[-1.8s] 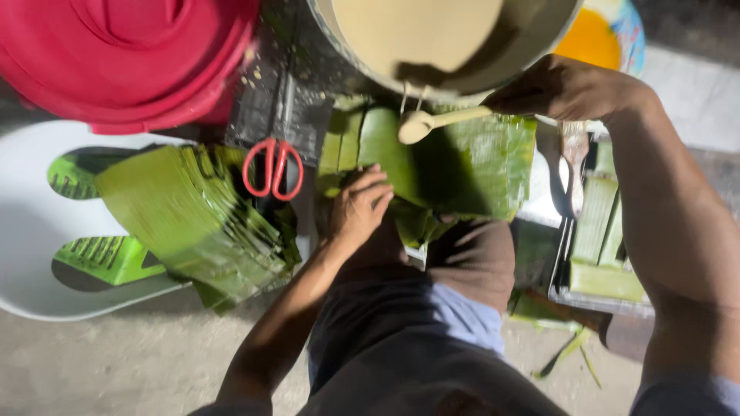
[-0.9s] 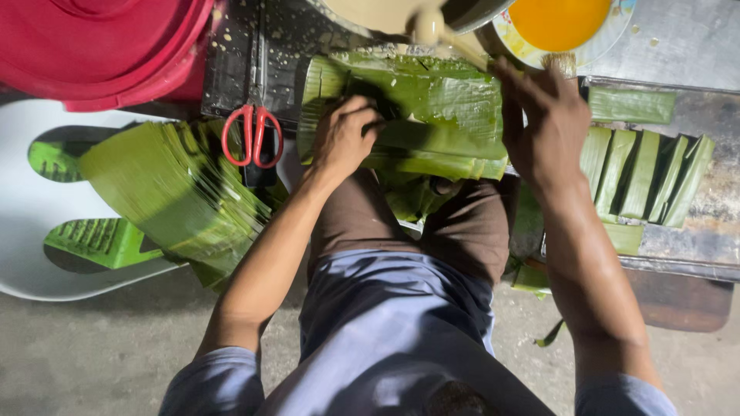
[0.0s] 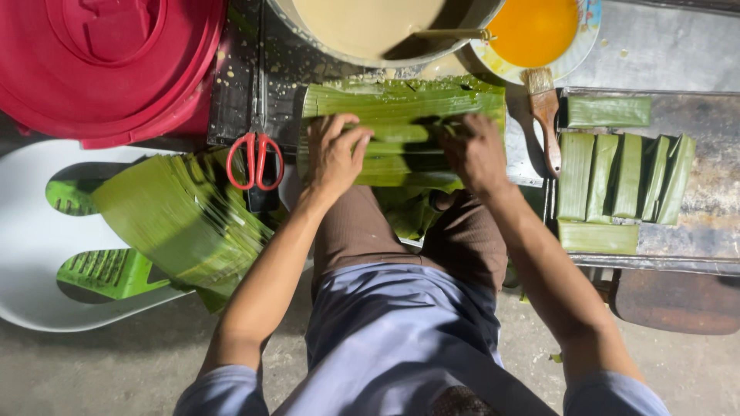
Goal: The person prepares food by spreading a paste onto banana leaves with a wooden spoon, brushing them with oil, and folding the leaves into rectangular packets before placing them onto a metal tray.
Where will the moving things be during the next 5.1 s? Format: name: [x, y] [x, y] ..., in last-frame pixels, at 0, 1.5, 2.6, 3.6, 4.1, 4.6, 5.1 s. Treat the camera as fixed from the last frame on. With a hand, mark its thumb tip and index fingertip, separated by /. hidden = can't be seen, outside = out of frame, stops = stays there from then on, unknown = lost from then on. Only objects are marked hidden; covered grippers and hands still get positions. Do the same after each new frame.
wooden-handled brush: [545, 113] [545, 113] [607, 104] [529, 75] [540, 79] [543, 76] [545, 72]
banana leaf wrapper: [405, 136] [445, 158] [705, 181] stops
torn banana leaf: hidden hidden [427, 137] [394, 127] [436, 153] [408, 144] [467, 261]
left hand: [367, 139]/[367, 135] [405, 122]/[403, 119] [379, 191]/[382, 175] [385, 187]/[383, 154] [413, 231]/[414, 236] [388, 133]/[382, 118] [431, 183]/[417, 144]
right hand: [445, 143]/[436, 130] [496, 182]/[495, 169] [547, 148]/[564, 108] [559, 112]/[552, 94] [563, 107]/[556, 89] [563, 101]/[558, 85] [567, 105]/[561, 82]

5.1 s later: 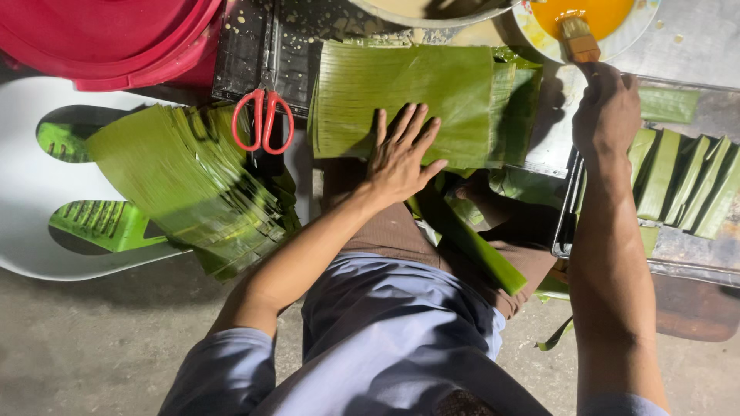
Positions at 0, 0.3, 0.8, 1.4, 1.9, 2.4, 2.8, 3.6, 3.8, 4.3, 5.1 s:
wooden spoon: [484, 3] [484, 3] [484, 3] outside outside [433, 105] [453, 131] [484, 3] stops
wooden-handled brush: [584, 50] [518, 82] [467, 121] [570, 97] stops
banana leaf wrapper: [405, 104] [405, 102] [416, 102] [414, 104] [406, 101] [412, 101] [414, 104] [412, 103] [412, 102] [408, 114] [435, 117]
left hand: [444, 161]/[434, 118] [415, 151]/[409, 131] [370, 145]/[371, 136] [367, 144]/[365, 139] [364, 140]/[363, 135] [371, 144]/[367, 138] [367, 163]/[369, 155] [378, 105]/[375, 61] [376, 104]/[372, 72] [377, 119]/[375, 112] [412, 141]/[377, 90]
right hand: [597, 92]/[595, 66] [537, 124]/[533, 109] [485, 159]/[490, 138] outside outside [488, 95]/[472, 91] [495, 148]/[483, 131] [442, 90]/[436, 63] [446, 103]/[442, 57] [451, 127]/[443, 102] [468, 132]/[482, 101]

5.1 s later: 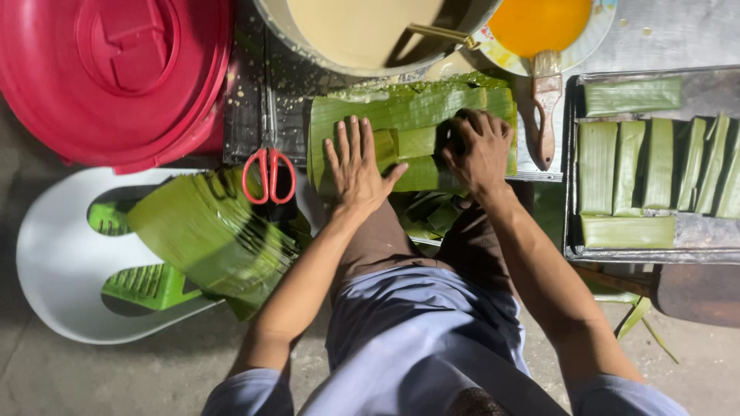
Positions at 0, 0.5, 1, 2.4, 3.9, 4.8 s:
wooden spoon: [439, 32] [439, 32] [439, 32] [439, 32] outside [433, 153]
wooden-handled brush: [546, 102] [546, 102] [546, 102] [517, 90] [532, 90] [532, 90]
banana leaf wrapper: [414, 143] [444, 146] outside [707, 172] stops
banana leaf wrapper: [410, 106] [410, 106] [410, 106] [399, 142] [391, 161] [393, 134]
left hand: [399, 167]/[360, 128] [377, 157]/[380, 149] [675, 166]/[698, 142] [359, 188]/[369, 170] [363, 200]/[361, 195] [359, 188]/[356, 184]
right hand: [448, 152]/[456, 123] [448, 168]/[444, 139] outside [541, 119]/[529, 104] outside/[513, 3] [480, 162]/[459, 153]

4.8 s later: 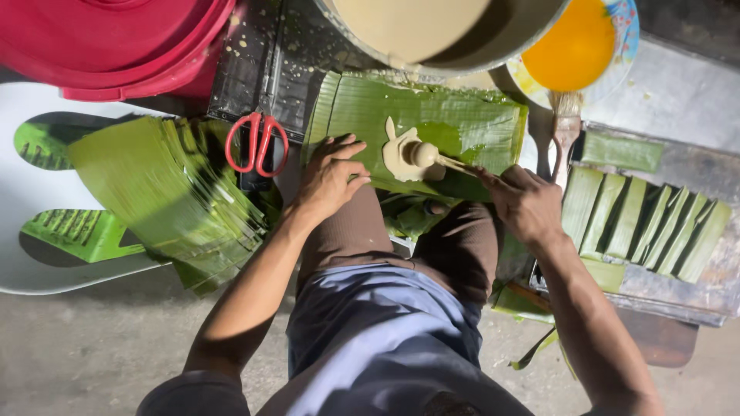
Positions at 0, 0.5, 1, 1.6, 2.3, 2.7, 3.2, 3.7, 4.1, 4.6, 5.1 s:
wooden spoon: [449, 162] [482, 33] [494, 39] stops
wooden-handled brush: [564, 133] [564, 133] [564, 133] [564, 133] [564, 133] [564, 133] [564, 133] [564, 133] [564, 133] [564, 133] [675, 138]
banana leaf wrapper: [419, 136] [427, 149] [423, 141] [429, 151] [427, 140] [424, 143] [443, 150] [415, 149] [538, 224] outside hidden
left hand: [366, 181]/[363, 177] [379, 123]/[383, 108] [375, 122]/[382, 92] [384, 144]/[382, 137] [376, 124]/[373, 111] [373, 123]/[373, 109] [367, 162]/[397, 144] [385, 145]/[391, 138] [464, 196]/[464, 175] [436, 186]/[442, 166] [373, 181]/[384, 168]
right hand: [495, 183]/[478, 170] [518, 75]/[506, 41] [475, 127]/[475, 108] [460, 170]/[469, 136] [468, 167]/[465, 144] [456, 178]/[467, 142] [494, 157]/[506, 137] [433, 171]/[437, 146] [519, 234]/[524, 227] outside [560, 174]/[593, 147]

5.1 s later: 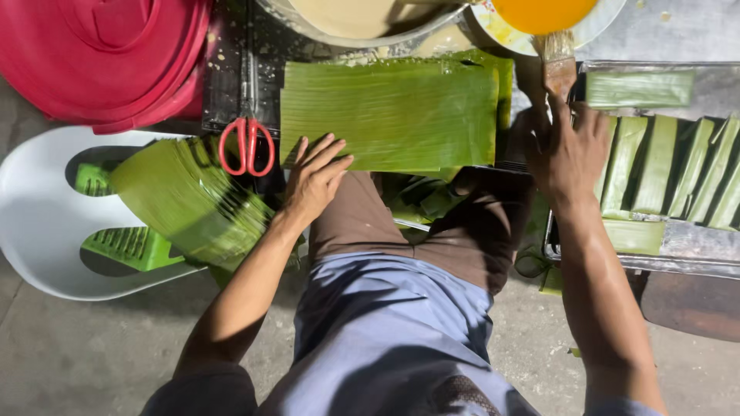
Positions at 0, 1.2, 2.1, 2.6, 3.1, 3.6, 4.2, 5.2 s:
wooden spoon: [439, 2] [439, 2] outside [386, 41] [419, 145] [392, 66] [417, 9] [417, 9]
wooden-handled brush: [558, 75] [493, 126] [543, 97] stops
banana leaf wrapper: [391, 116] [383, 121] [369, 118] [372, 114] [382, 111] [380, 133] [379, 127] [377, 127]
left hand: [341, 173]/[348, 159] [340, 167]/[344, 156] [340, 167]/[341, 161] [337, 162]/[337, 158] [343, 165]/[341, 160] [343, 142]/[342, 137] [349, 126]/[348, 91] [315, 136]/[309, 115]
right hand: [529, 136]/[555, 101] [510, 150]/[499, 141] outside [431, 11]/[423, 13] [465, 157]/[444, 146] [444, 92]/[428, 80] [418, 120]/[407, 88] [414, 159]/[430, 115]

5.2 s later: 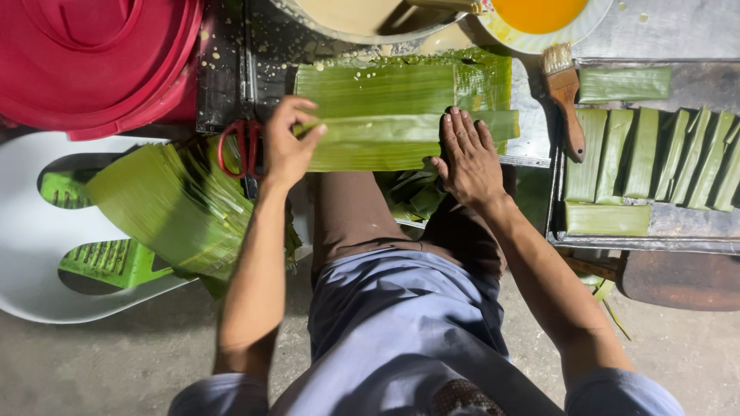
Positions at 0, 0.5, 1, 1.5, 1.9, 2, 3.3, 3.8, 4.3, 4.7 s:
wooden-handled brush: [564, 95] [564, 95] [564, 95] [564, 95] [564, 95] [564, 95] [582, 90] [545, 54] [411, 138] hidden
banana leaf wrapper: [399, 128] [418, 133] [427, 136] [400, 138] [475, 154] [608, 162] hidden outside stops
banana leaf wrapper: [376, 92] [376, 92] [376, 92] [376, 92] [376, 92] [376, 92] [398, 117] [395, 114] [399, 100] [403, 116]
left hand: [331, 137]/[324, 116] [380, 133]/[357, 98] [378, 156]/[393, 134] [374, 149]/[393, 132] [404, 141]/[406, 113] [421, 151]/[422, 120] [345, 176]/[357, 166] [365, 166]/[369, 159] [364, 161]/[364, 154] [365, 165]/[367, 160]
right hand: [433, 159]/[449, 115] [449, 148]/[453, 123] [499, 124]/[511, 111] [413, 164]/[414, 112] [468, 173]/[474, 160] [584, 179]/[592, 166] [563, 112]/[594, 80] [569, 78]/[560, 72] [437, 154]/[449, 158] [552, 69]/[554, 52]

